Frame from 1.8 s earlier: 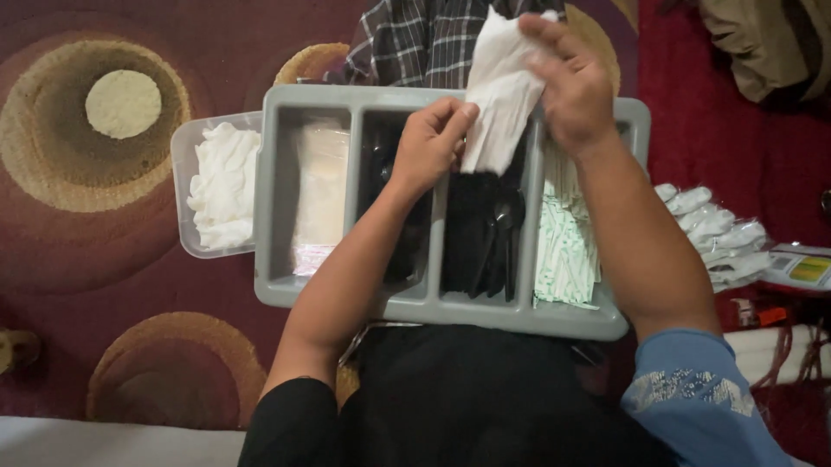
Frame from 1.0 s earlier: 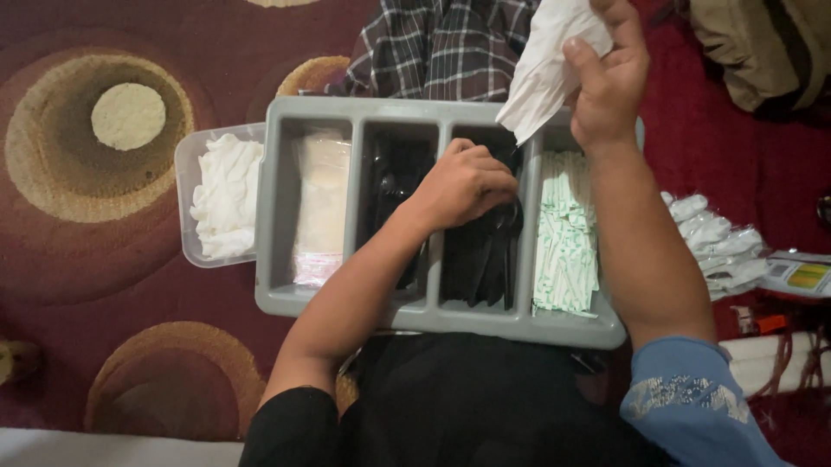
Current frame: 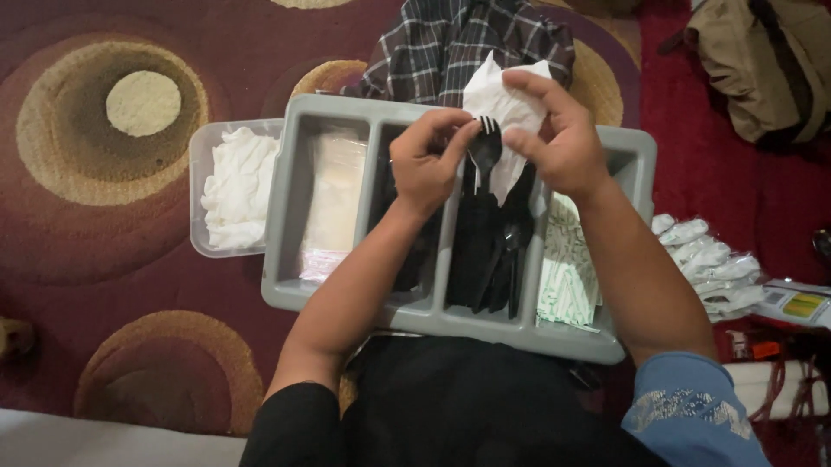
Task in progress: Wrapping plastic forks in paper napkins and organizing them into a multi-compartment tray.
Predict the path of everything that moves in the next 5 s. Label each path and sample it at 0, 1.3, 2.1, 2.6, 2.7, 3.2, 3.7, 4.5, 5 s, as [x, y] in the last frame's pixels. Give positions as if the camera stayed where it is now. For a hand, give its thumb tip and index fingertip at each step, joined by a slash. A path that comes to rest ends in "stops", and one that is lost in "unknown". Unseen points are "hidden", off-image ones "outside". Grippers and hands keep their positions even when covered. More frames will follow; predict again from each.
white paper napkin: [506, 114] [533, 108] [539, 99] [542, 100] [542, 101] [541, 105] [544, 105] [547, 115] [551, 108]
black plastic fork: [483, 158] [523, 129] [526, 142] stops
left hand: [473, 129]/[469, 123] [511, 169]/[504, 138] [507, 185]/[510, 153] [508, 180]/[510, 156] [507, 179]/[511, 155] stops
right hand: [509, 143]/[510, 80] [537, 109]/[555, 49] [558, 94]/[580, 30] [587, 77]/[601, 20] [584, 78]/[601, 20] [574, 78]/[595, 30] [582, 74]/[616, 26] [598, 72]/[614, 35] [599, 80]/[630, 26]

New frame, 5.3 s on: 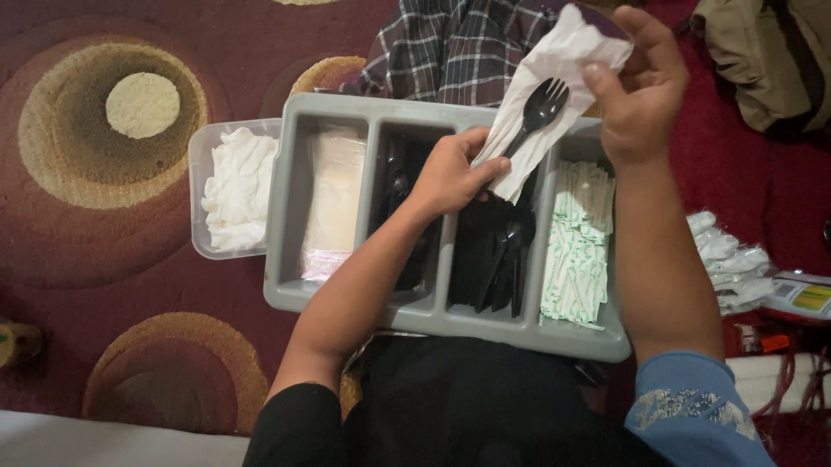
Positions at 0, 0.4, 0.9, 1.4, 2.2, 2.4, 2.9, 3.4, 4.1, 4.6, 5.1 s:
white paper napkin: [547, 99] [519, 105] [502, 87] [499, 85] [501, 92] [519, 81] [474, 118] [478, 125] [478, 126] [474, 130] [469, 130]
black plastic fork: [525, 132] [506, 131] [491, 120] [488, 115] [493, 121] [509, 112] [477, 148] stops
left hand: [502, 168]/[509, 150] [498, 156]/[503, 133] [488, 140]/[487, 115] [489, 131]/[482, 109] [497, 140]/[488, 118] [498, 144]/[483, 122] [451, 104]/[444, 87] [459, 117]/[456, 107] [460, 118]/[459, 95] [462, 118]/[457, 107] [457, 115]/[451, 104]
right hand: [589, 71]/[624, 17] [549, 104]/[561, 58] [513, 134]/[515, 84] [567, 117]/[575, 24] [498, 144]/[496, 91] [503, 121]/[514, 80] [474, 160]/[471, 129] [470, 163]/[460, 131] [475, 165]/[465, 138] [476, 168]/[467, 137] [475, 169]/[478, 95]

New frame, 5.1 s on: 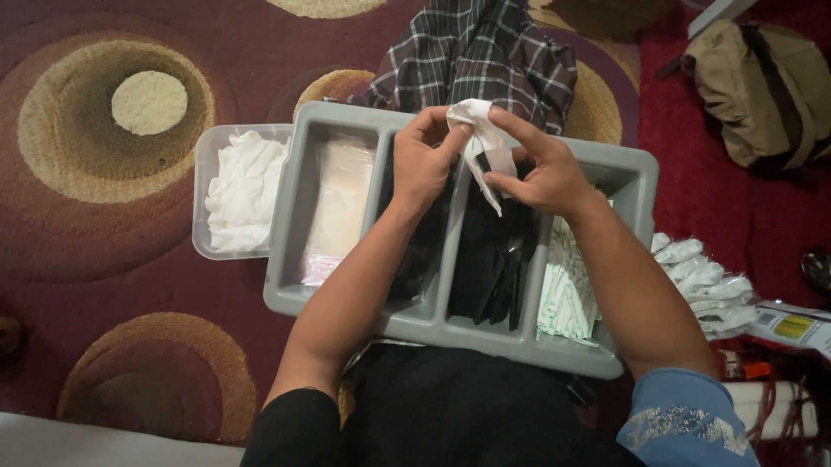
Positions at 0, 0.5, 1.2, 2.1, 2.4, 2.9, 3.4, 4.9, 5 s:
white paper napkin: [483, 143] [479, 148] [480, 149] [477, 155] [488, 135] [518, 105] stops
black plastic fork: [484, 163] [483, 161] [484, 162] [482, 169] [490, 155] [511, 130] stops
left hand: [472, 127]/[467, 117] [466, 127]/[464, 120] [472, 125]/[464, 122] [473, 125]/[469, 116] [483, 130]/[466, 112] [490, 149]/[490, 135] [494, 152]/[500, 143] [498, 157]/[492, 144] [494, 154]/[488, 137]
right hand: [485, 181]/[494, 110] [482, 176]/[478, 125] [486, 173]/[487, 105] [479, 180]/[471, 140] [485, 168]/[485, 121] [513, 141]/[525, 89] [516, 141]/[528, 82] [507, 141]/[523, 85] [507, 141]/[522, 84]

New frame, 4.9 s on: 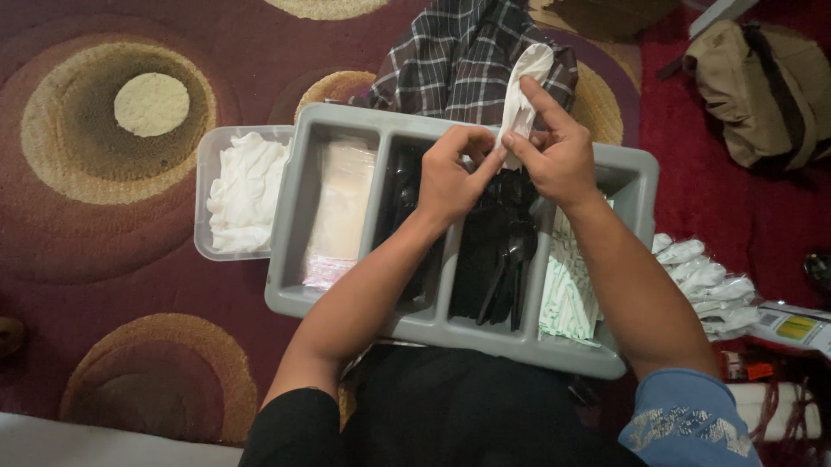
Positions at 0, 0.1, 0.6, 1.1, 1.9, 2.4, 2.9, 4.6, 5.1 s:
white paper napkin: [521, 102] [520, 103] [498, 124] [528, 95] [520, 96] [519, 94] [522, 91] hidden hidden
black plastic fork: [513, 125] [512, 125] [492, 141] [522, 111] [513, 113] [513, 110] [515, 108] hidden hidden
left hand: [500, 156]/[493, 143] [495, 153]/[489, 137] [483, 131]/[481, 118] [514, 176]/[516, 148] [501, 153]/[501, 140] [487, 147]/[487, 124] [478, 143]/[484, 137] [554, 241]/[563, 231] [578, 255]/[574, 257]
right hand: [509, 140]/[525, 85] [509, 140]/[523, 84] [497, 160]/[503, 102] [517, 135]/[535, 73] [519, 140]/[526, 73] [504, 138]/[530, 70] [503, 150]/[535, 72] unknown

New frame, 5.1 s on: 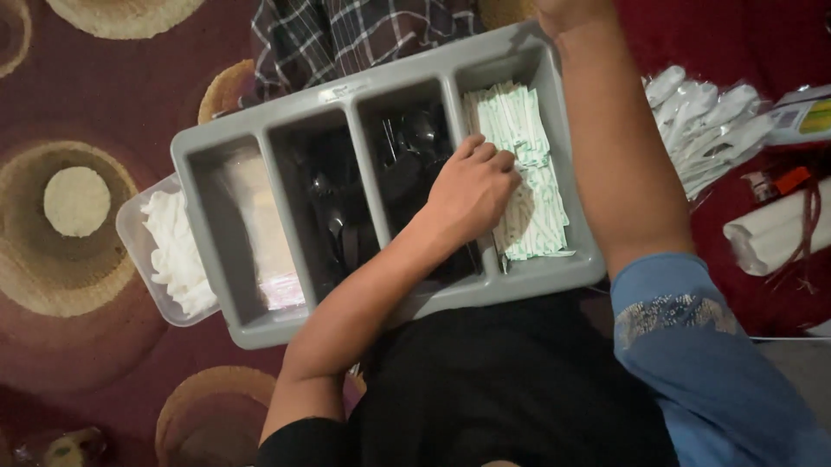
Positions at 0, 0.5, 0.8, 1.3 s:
white paper napkin: hidden hidden outside [378, 1]
paper-wrapped toothpick: hidden hidden [427, 94] [355, 60]
left hand: [508, 179]/[506, 182] [515, 192]/[512, 189] [399, 135]/[393, 118] [357, 112]/[361, 102]

